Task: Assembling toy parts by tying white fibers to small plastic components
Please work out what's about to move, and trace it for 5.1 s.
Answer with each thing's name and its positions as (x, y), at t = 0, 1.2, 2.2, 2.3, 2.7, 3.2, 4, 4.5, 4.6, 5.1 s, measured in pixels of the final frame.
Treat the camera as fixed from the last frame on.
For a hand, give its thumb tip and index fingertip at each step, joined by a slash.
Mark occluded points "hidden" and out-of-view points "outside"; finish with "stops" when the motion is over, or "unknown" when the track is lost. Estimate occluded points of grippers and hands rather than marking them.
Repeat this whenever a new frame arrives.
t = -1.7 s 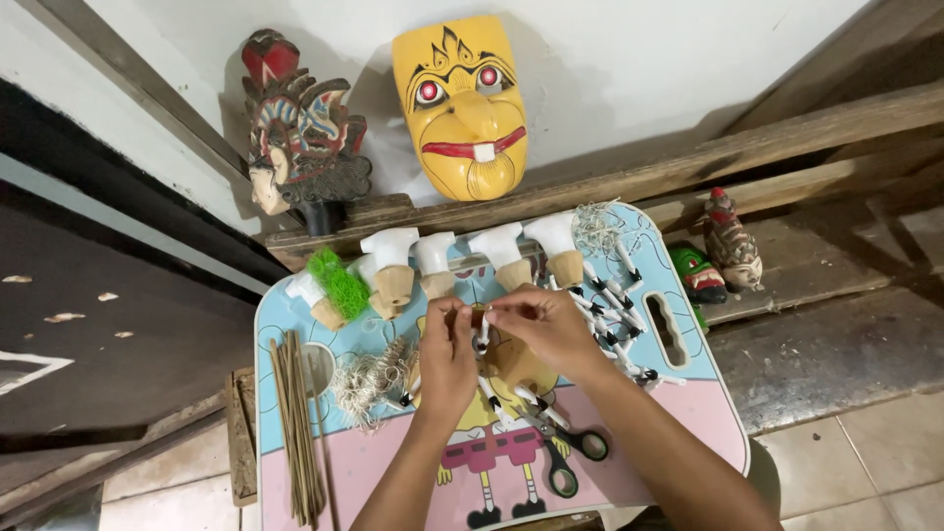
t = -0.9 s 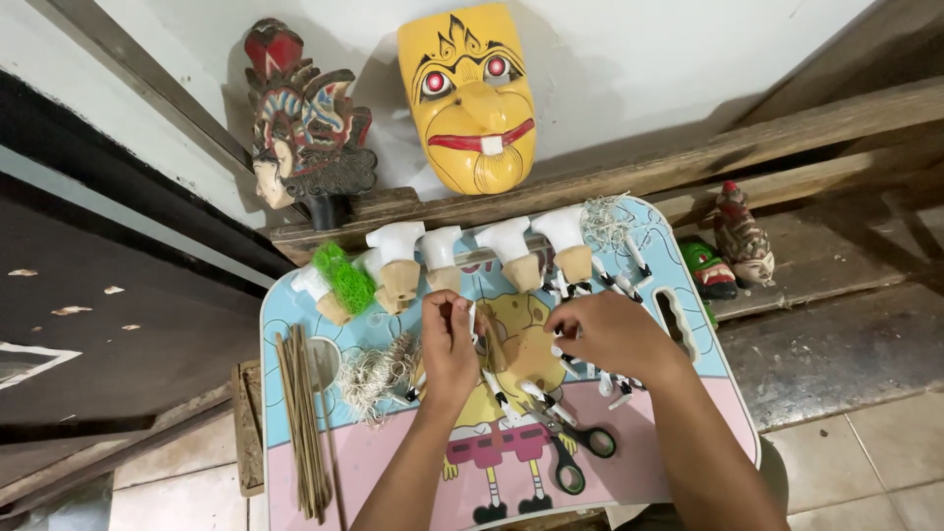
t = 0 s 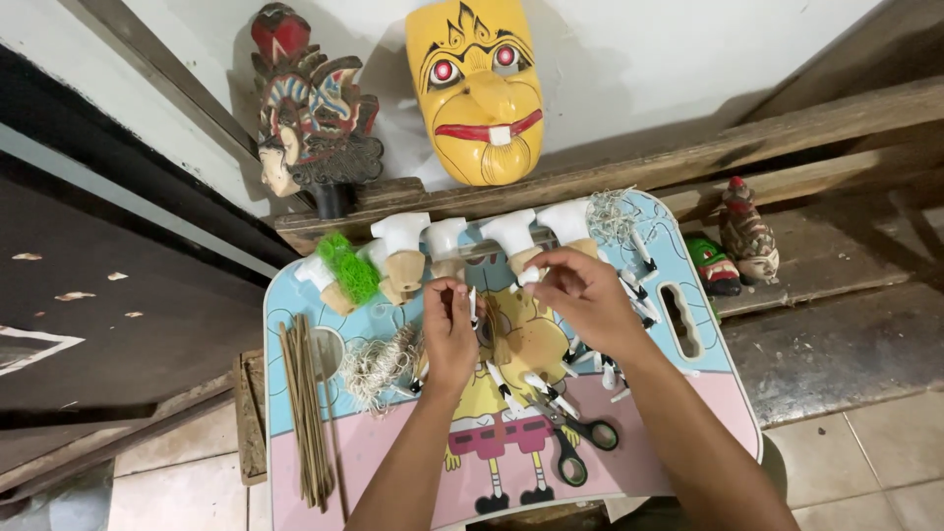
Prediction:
white toy arm with black band: (474, 311) (481, 308) (484, 307) (484, 307) (485, 309) (487, 309) (491, 316) stops
white toy arm with black band: (529, 277) (534, 264) (517, 284) (516, 285) (517, 285) (517, 281) (513, 283) (511, 285) (512, 287) (504, 295)
left hand: (457, 286)/(462, 290) (470, 289)/(474, 291) (473, 289)/(477, 291) (474, 288)/(477, 291) (474, 289)/(479, 292) (475, 290)/(478, 292) (485, 293)/(489, 300) (487, 293)/(494, 303) stops
right hand: (538, 293)/(535, 272) (549, 262)/(551, 245) (534, 277)/(517, 258) (531, 277)/(518, 258) (534, 275)/(524, 256) (534, 273)/(525, 251) (523, 286)/(526, 255) (518, 290)/(521, 259) (516, 290)/(516, 262) (506, 301)/(502, 282)

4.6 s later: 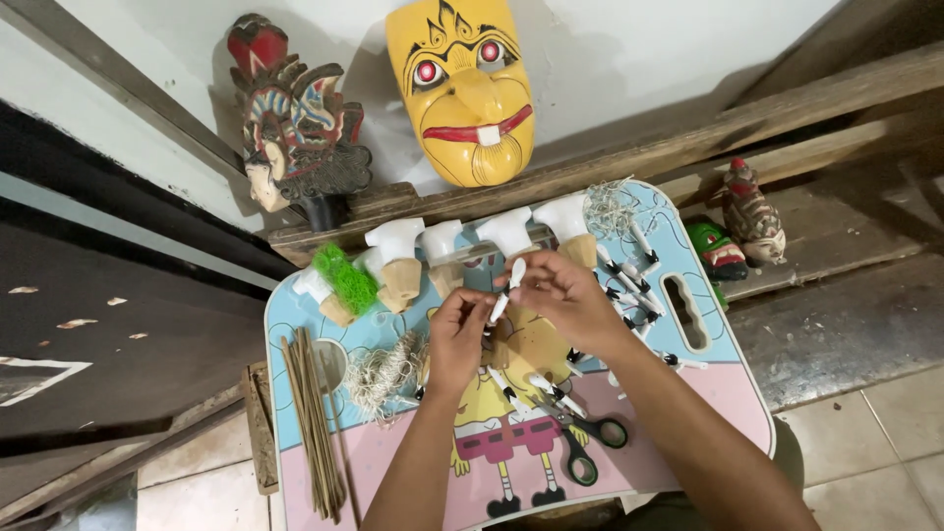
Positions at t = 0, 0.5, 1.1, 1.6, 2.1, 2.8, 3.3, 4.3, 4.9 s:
white toy arm with black band: (507, 289) (500, 297) (501, 292) (496, 297) (498, 298) (485, 295) (491, 295) (471, 284) (473, 283)
left hand: (482, 297)/(490, 303) (486, 298)/(497, 304) (505, 309)/(498, 304) (496, 304)/(492, 303) (500, 307)/(495, 304) (486, 309)/(477, 304) (492, 308)/(488, 303) (476, 294)/(473, 296) (476, 292)/(474, 296)
right hand: (510, 293)/(509, 264) (502, 304)/(496, 285) (503, 300)/(499, 285) (509, 292)/(503, 272) (519, 307)/(523, 318) (514, 306)/(501, 284) (509, 311)/(501, 292) (505, 313)/(495, 293) (505, 314)/(494, 296)

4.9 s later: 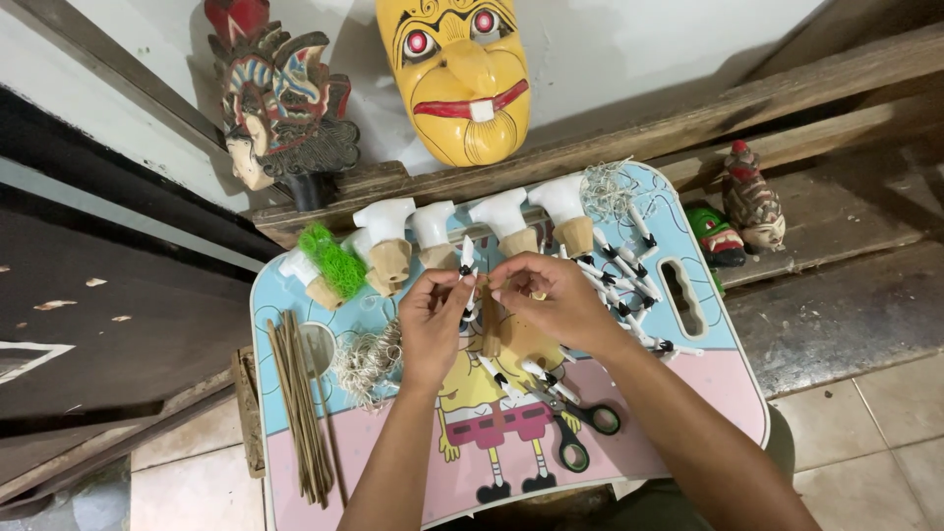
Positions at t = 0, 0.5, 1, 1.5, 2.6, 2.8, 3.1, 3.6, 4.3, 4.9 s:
white toy arm with black band: (466, 267) (466, 267) (469, 268) (502, 287) (475, 281) (475, 280) (477, 279) (481, 288) stops
loose tangle of white string: (363, 366) (363, 366) (363, 366) (363, 366) (363, 366) (363, 366) (363, 366) (363, 366) (382, 349) (345, 307)
wound hank of white string: (388, 345) (388, 345) (388, 345) (388, 345) (388, 345) (388, 345) (388, 345) (388, 345) (391, 338) (318, 296)
left hand: (469, 276)/(467, 280) (470, 279)/(466, 281) (470, 280)/(468, 282) (505, 305)/(495, 295) (476, 292)/(469, 290) (478, 290)/(470, 289) (478, 290)/(467, 291) (486, 299)/(463, 287) (395, 360)/(374, 338) (340, 322)/(325, 303)
right hand: (499, 299)/(488, 280) (499, 298)/(490, 279) (499, 298)/(490, 277) (548, 252)/(539, 241) (505, 342)/(503, 338) (503, 353)/(514, 330) (505, 341)/(510, 325) (498, 324)/(518, 319) (500, 323)/(516, 313) (497, 314)/(506, 310)

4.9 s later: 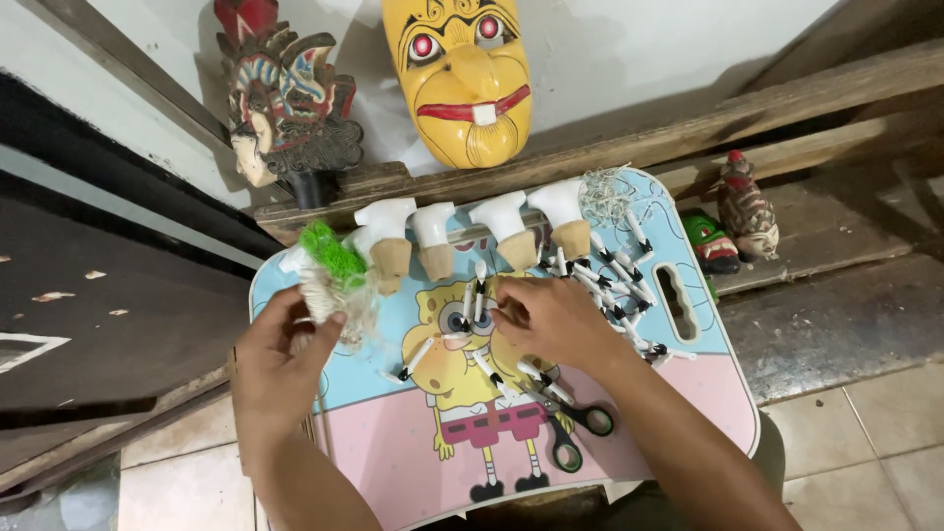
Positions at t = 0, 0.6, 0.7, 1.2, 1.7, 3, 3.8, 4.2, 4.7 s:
loose tangle of white string: (344, 302) (449, 349) (449, 347) (509, 307) (523, 295) (481, 297) (447, 339) (346, 332) (322, 328)
wound hank of white string: (317, 291) (404, 320) (398, 313) (338, 274) (349, 312) (359, 352) stops
single strand of white string: hidden hidden hidden hidden hidden hidden hidden (459, 294) (477, 279)
left hand: (338, 318)/(324, 298) (421, 358)/(424, 314) (412, 349)/(415, 306) (335, 301)/(334, 274) (366, 333)/(341, 308) (450, 313)/(458, 294) (414, 328)/(441, 300) (318, 320)/(329, 295) (282, 316)/(281, 304)
right hand: (493, 313)/(502, 310) (463, 350)/(452, 301) (475, 345)/(458, 319) (510, 304)/(507, 292) (523, 298)/(517, 275) (495, 299)/(496, 259) (471, 346)/(458, 275) (505, 280)/(493, 287) (552, 257)/(555, 235)

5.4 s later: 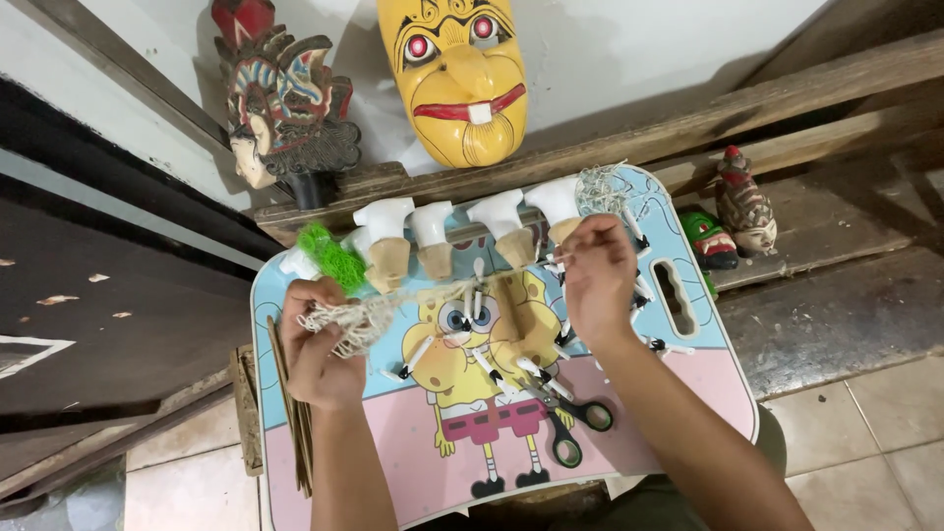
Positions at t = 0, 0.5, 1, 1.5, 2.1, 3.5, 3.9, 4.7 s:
loose tangle of white string: (354, 322) (422, 339) (368, 294) (274, 322) (333, 308) (334, 342) stops
single strand of white string: (487, 277) (475, 279) (464, 281) (470, 270) (477, 302) (484, 265) (458, 281) (414, 329)
left hand: (336, 331)/(328, 308) (406, 346)/(410, 316) (352, 307)/(327, 282) (262, 343)/(229, 316) (338, 299)/(337, 284) (342, 283)/(374, 298) (285, 304)/(312, 316) (317, 339)/(336, 367)
right hand: (578, 243)/(584, 228) (463, 337)/(462, 331) (524, 270)/(520, 270) (610, 217)/(605, 217) (617, 214)/(610, 216) (644, 205)/(636, 211) (629, 205)/(627, 211) (460, 340)/(458, 332)

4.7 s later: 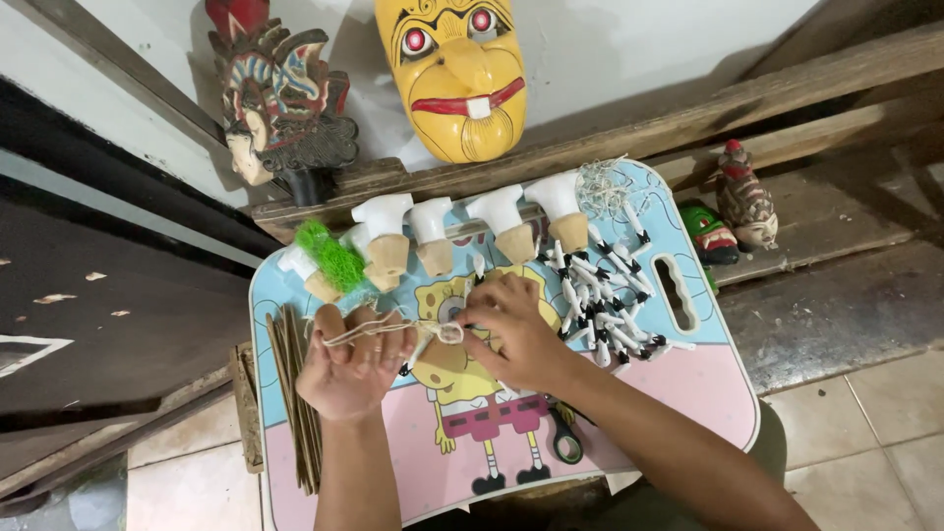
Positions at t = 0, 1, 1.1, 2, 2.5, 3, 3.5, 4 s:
single strand of white string: (413, 324) (478, 279) (477, 289) (501, 296) (506, 321) (518, 299) (487, 336) (484, 297)
left hand: (315, 336)/(335, 363) (235, 352)/(257, 357) (258, 335)/(279, 336) (438, 314)/(438, 322) (429, 411)/(432, 432) (501, 331)/(505, 303) (450, 285)/(483, 280) (479, 301)/(506, 314)
right hand: (459, 336)/(457, 327) (687, 204)/(683, 209) (680, 202)/(680, 204) (539, 294)/(543, 278) (592, 220)/(568, 193) (549, 262)/(522, 268) (477, 330)/(456, 338) (523, 293)/(499, 282)

